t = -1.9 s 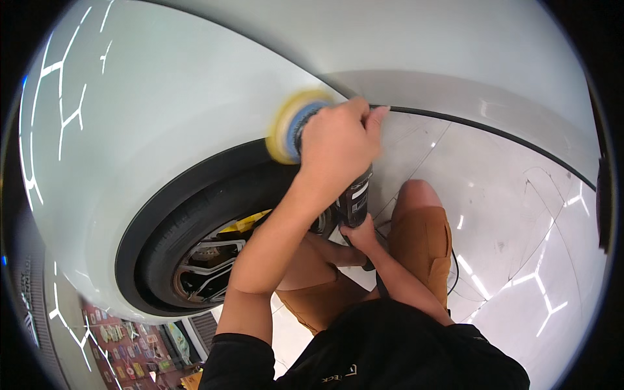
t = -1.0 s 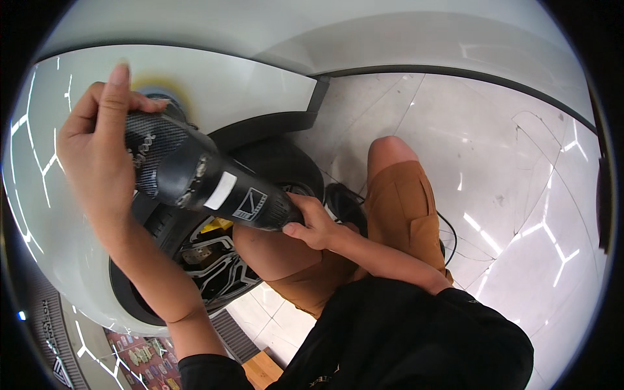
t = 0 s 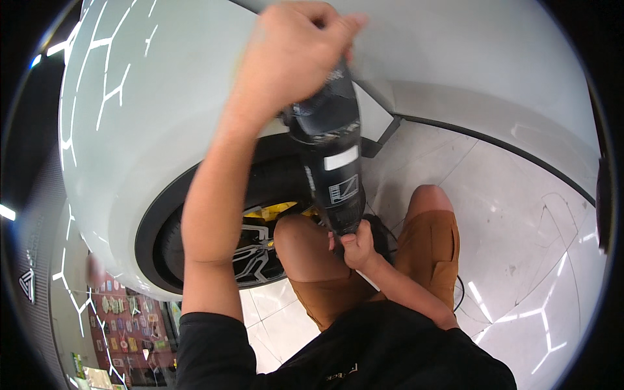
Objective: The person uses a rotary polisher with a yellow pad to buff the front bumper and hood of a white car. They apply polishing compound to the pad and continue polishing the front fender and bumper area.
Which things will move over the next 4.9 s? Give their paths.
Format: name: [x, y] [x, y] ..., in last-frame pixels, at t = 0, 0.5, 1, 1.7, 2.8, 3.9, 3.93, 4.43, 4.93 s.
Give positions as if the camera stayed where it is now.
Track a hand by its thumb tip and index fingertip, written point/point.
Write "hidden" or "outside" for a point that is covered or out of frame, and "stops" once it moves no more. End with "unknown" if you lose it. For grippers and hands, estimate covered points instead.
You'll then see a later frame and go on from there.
black rotary polisher with yellow pad: [325, 129] [169, 99] [286, 102] [349, 136] [164, 46] [275, 124] [277, 126] [89, 91] [215, 118]
right hand: [344, 239]/[330, 228] [263, 240]/[274, 206] [316, 235]/[305, 223] [373, 229]/[352, 223] [254, 204]/[271, 188] [317, 236]/[317, 231] [317, 233]/[317, 229] [199, 218]/[220, 188] [288, 240]/[290, 221]

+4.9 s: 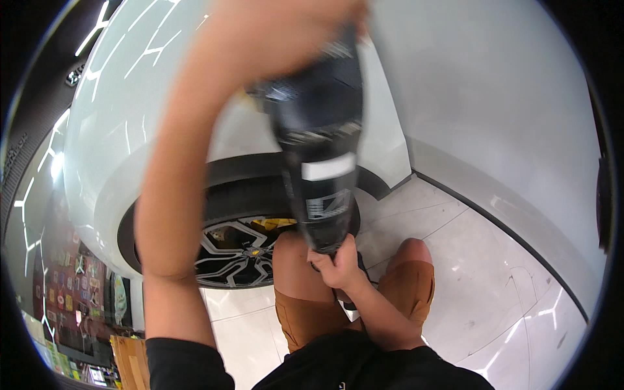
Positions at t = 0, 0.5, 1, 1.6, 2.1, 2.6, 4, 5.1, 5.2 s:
black rotary polisher with yellow pad: [314, 122] [387, 183] [272, 169] [258, 183] [370, 158] [337, 202] [259, 126] [112, 202] [102, 216]
left hand: outside/[329, 13] [453, 131]/[434, 138] [230, 29]/[250, 62] [218, 63]/[230, 74] [460, 131]/[428, 120] [351, 93]/[331, 92] [203, 6]/[211, 16] [55, 116]/[73, 116] [41, 148]/[55, 142]
right hand: [307, 253]/[310, 236] [354, 257]/[351, 233] [315, 264]/[320, 238] [301, 267]/[310, 242] [343, 257]/[361, 227] [307, 267]/[310, 256] [286, 252]/[292, 235] [197, 292]/[207, 265] [192, 296]/[203, 267]

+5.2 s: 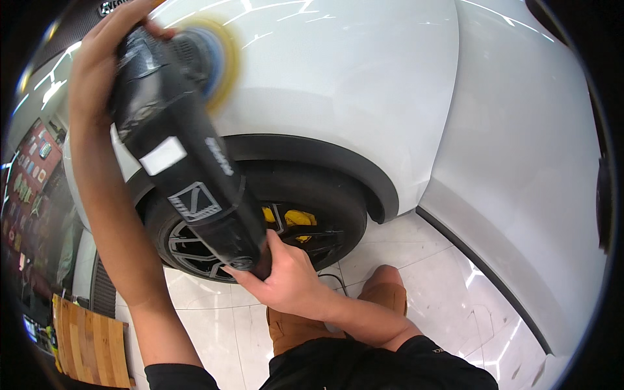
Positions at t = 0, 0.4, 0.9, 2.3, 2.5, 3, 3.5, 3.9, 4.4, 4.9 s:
black rotary polisher with yellow pad: [175, 132] [155, 166] [373, 175] [137, 204] [117, 226] [96, 236] [96, 174] [231, 94] [140, 137] [107, 177]
left hand: outside/[158, 10] [84, 64]/[99, 68] [424, 92]/[410, 90] [75, 154]/[87, 152] [60, 193]/[70, 191] [52, 199]/[59, 200] [70, 82]/[81, 76] outside outside/[136, 9] [60, 82]/[67, 93]
right hand: [233, 270]/[252, 240] [237, 271]/[256, 238] [319, 240]/[319, 237] [203, 267]/[210, 244] [187, 275]/[193, 253] [158, 297]/[151, 244] [207, 319]/[196, 249] [273, 296]/[299, 227] [236, 315]/[240, 251] [207, 316]/[190, 254]

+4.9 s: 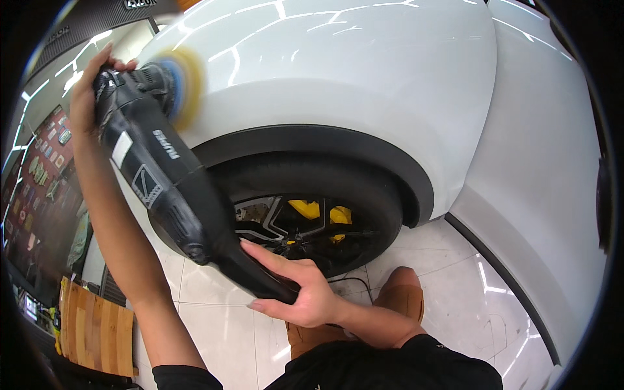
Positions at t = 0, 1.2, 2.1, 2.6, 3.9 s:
black rotary polisher with yellow pad: [158, 151] [281, 160] [337, 80] [450, 61] outside
left hand: [104, 49]/[110, 62] [199, 11]/[197, 45] outside outside outside
right hand: [255, 308]/[245, 241] [379, 286]/[377, 238] [442, 258]/[436, 216] [487, 248]/[481, 232] [530, 151]/[510, 160]

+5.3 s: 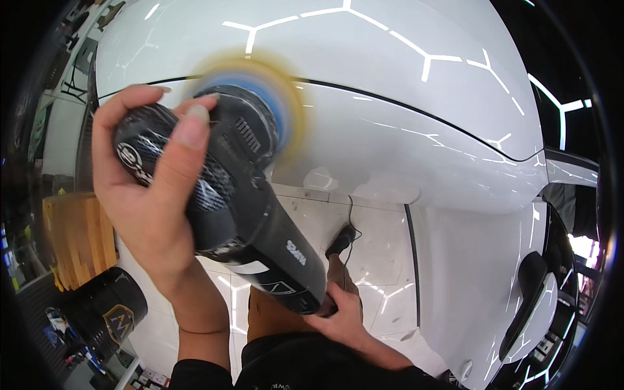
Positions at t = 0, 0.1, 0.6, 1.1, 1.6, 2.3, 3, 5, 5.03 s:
black rotary polisher with yellow pad: [244, 214] [234, 210] [430, 250] [306, 217] [141, 178] [211, 201] [256, 189] [166, 194] [171, 192]
left hand: [193, 112]/[164, 85] [199, 89]/[171, 64] [516, 197]/[512, 158] [317, 110]/[286, 59] [84, 121]/[83, 104] [137, 183]/[114, 167] [192, 206]/[168, 191] [114, 174]/[113, 168] [118, 175]/[116, 169]
right hand: [303, 314]/[313, 284] [298, 322]/[308, 291] [323, 323]/[334, 296] [271, 310]/[278, 293] [207, 282]/[215, 265] [275, 266]/[282, 243] [273, 256]/[280, 246] [242, 251]/[247, 234] [247, 254]/[252, 236]

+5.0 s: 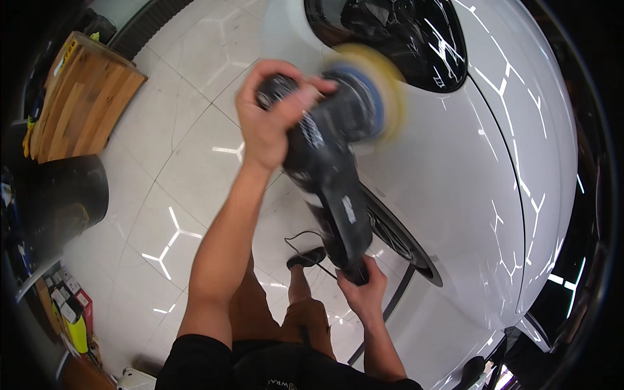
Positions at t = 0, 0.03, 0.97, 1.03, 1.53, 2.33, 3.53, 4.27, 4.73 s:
black rotary polisher with yellow pad: [327, 171] [334, 174] [305, 178] [310, 185] [344, 234] [369, 257] [415, 279] [468, 305] [449, 288]
left hand: [305, 90]/[299, 74] [321, 102]/[311, 84] [269, 110]/[265, 92] [271, 120]/[266, 100] [330, 195]/[319, 168] [410, 272]/[400, 237] [461, 373]/[478, 378] [482, 368]/[488, 369] [464, 352]/[469, 353]
right hand: [340, 269]/[354, 254] [342, 273]/[355, 258] [340, 270]/[351, 253] [345, 274]/[356, 257] [361, 299]/[372, 283] [355, 293]/[366, 275] [352, 270]/[368, 264] [386, 282]/[403, 274] [381, 259]/[396, 252]

